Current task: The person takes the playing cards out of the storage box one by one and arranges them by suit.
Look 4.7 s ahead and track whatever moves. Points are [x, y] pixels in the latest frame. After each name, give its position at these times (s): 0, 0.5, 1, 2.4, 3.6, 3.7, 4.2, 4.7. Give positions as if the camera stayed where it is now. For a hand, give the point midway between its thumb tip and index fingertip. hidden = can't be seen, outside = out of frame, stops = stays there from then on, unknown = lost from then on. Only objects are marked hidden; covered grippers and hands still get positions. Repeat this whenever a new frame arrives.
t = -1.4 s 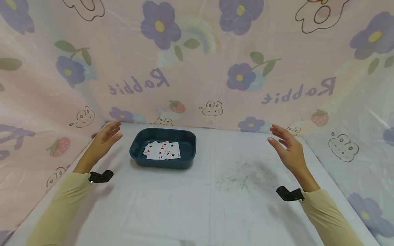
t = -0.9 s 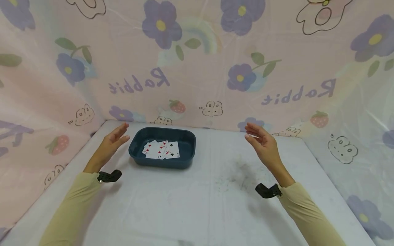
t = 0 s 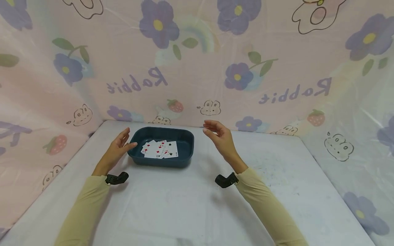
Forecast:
left hand: [132, 136] [134, 138] [136, 140] [136, 143] stops
right hand: [206, 126] [190, 127] [177, 127] [162, 140] [163, 150] [163, 150] [164, 149] [165, 142]

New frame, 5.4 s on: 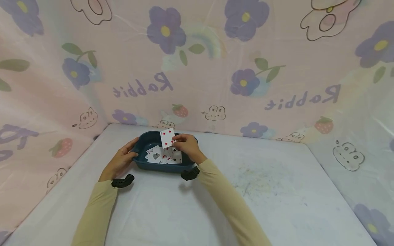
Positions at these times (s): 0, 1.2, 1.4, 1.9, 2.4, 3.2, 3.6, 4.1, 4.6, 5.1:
four of diamonds card: [167, 138] [199, 131] [208, 131] [219, 141] [221, 153] [225, 160] stops
right hand: [173, 143] [204, 137] [214, 138] [225, 147] [228, 159] [230, 166] [232, 166] [234, 164] [234, 157] [225, 149]

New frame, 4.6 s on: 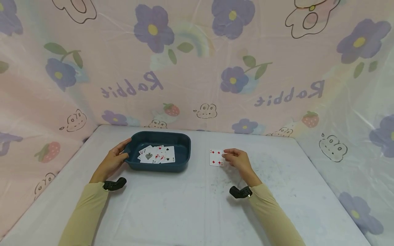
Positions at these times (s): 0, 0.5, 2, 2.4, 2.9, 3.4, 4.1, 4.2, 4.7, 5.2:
ace of spades card: [149, 156] [149, 156] [149, 156] [149, 156] [149, 156] [149, 155] [156, 151] stops
right hand: [226, 154] [217, 147] [163, 142] [157, 148] [156, 151] [156, 157] stops

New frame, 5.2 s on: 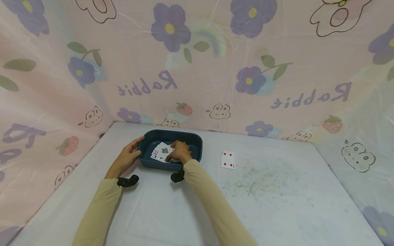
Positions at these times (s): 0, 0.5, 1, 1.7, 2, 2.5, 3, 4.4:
ace of spades card: [165, 150] [165, 148] [166, 145] [168, 139] [177, 136] [210, 132] [244, 142] [249, 163]
right hand: [169, 155] [173, 149] [173, 145] [172, 143] [182, 140] [217, 137] [250, 148] [258, 167]

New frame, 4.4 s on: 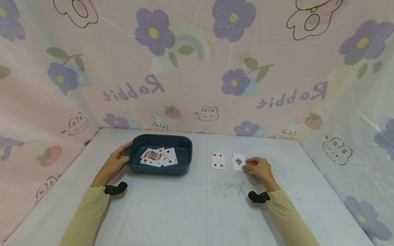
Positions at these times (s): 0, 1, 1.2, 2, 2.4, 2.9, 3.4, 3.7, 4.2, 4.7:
right hand: [247, 166] [235, 146] [228, 144] [201, 141] [186, 141] [167, 143] [159, 146] [161, 149] [161, 153] [162, 157]

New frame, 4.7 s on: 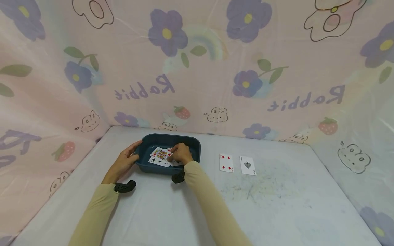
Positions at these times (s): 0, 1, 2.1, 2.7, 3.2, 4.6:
king of hearts card: [162, 154] [162, 153] [163, 149] [177, 143] [188, 143] [263, 155]
right hand: [170, 157] [171, 152] [173, 148] [184, 147] [198, 147] [273, 161]

